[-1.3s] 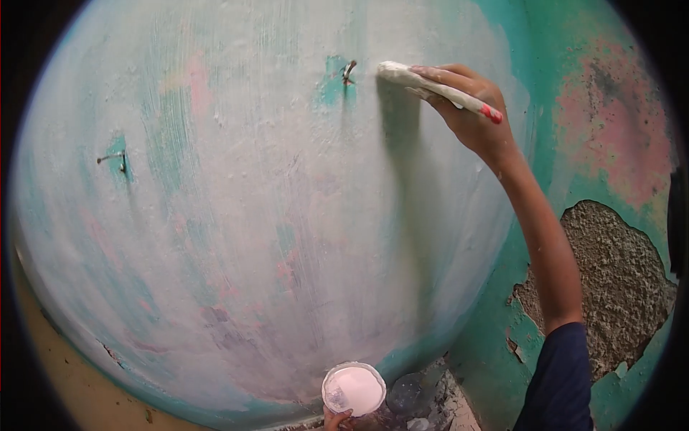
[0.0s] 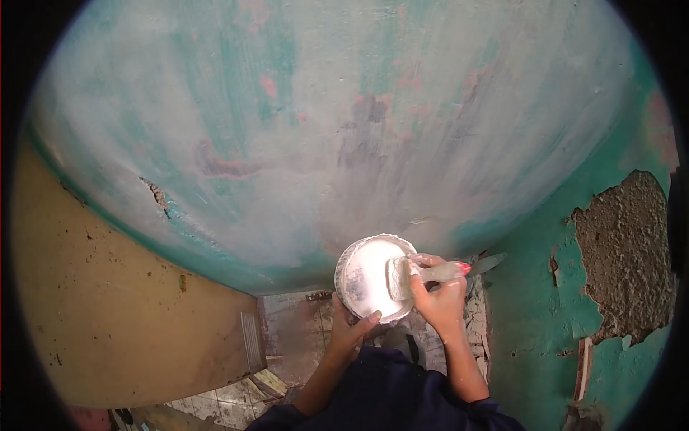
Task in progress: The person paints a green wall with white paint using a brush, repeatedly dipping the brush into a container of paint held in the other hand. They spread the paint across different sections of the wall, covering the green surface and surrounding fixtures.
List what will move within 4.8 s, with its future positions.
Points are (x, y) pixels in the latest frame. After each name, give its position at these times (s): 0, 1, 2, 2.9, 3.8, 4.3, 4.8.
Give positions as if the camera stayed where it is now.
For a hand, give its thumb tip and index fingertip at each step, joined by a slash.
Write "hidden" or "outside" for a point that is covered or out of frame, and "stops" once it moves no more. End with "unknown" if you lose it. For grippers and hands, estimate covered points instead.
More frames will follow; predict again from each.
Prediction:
paintbrush with red-tipped handle: (424, 275) (464, 277) outside outside outside (407, 110) outside
small white paint container: (376, 279) (376, 302) (355, 301) (355, 286) (357, 288) (354, 297) (351, 302)
left hand: (378, 315)/(354, 284) (373, 337)/(357, 307) (353, 330)/(340, 306) (351, 319)/(339, 295) (351, 319)/(342, 298) (352, 324)/(346, 306) (347, 329)/(339, 308)
right hand: (415, 273)/(419, 263) (463, 273)/(464, 264) unknown

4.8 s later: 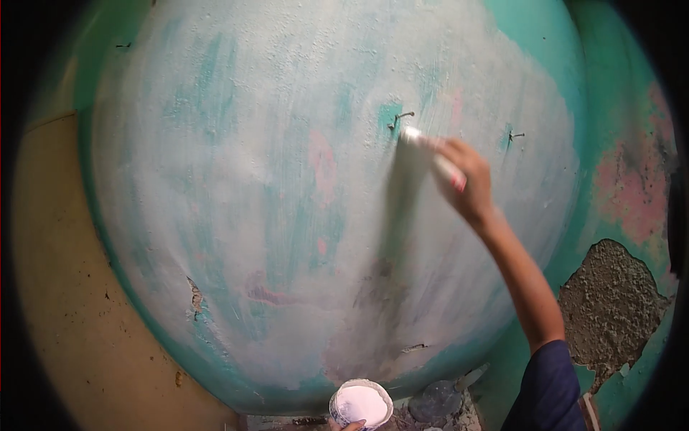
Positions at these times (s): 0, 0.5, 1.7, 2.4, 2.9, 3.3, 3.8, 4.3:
paintbrush with red-tipped handle: (434, 157) (397, 217) (363, 279) (348, 305) (374, 167) (352, 291) (461, 83) (423, 214)
small white paint container: (361, 406) (357, 408) (346, 406) (344, 409) (344, 411) (348, 412) (349, 406) hidden
left hand: (360, 425)/(350, 412) (357, 430)/(349, 416) (349, 424)/(342, 414) (345, 427)/(342, 417) (346, 429)/(345, 420) (349, 428)/(346, 419) (352, 423)/(339, 412) unknown
right hand: (434, 166)/(425, 144) (400, 224)/(389, 214) (368, 281)/(354, 265) (355, 304)/(342, 293) (380, 169)/(365, 148) (358, 293)/(347, 281) (453, 89)/(447, 74) (429, 219)/(418, 209)

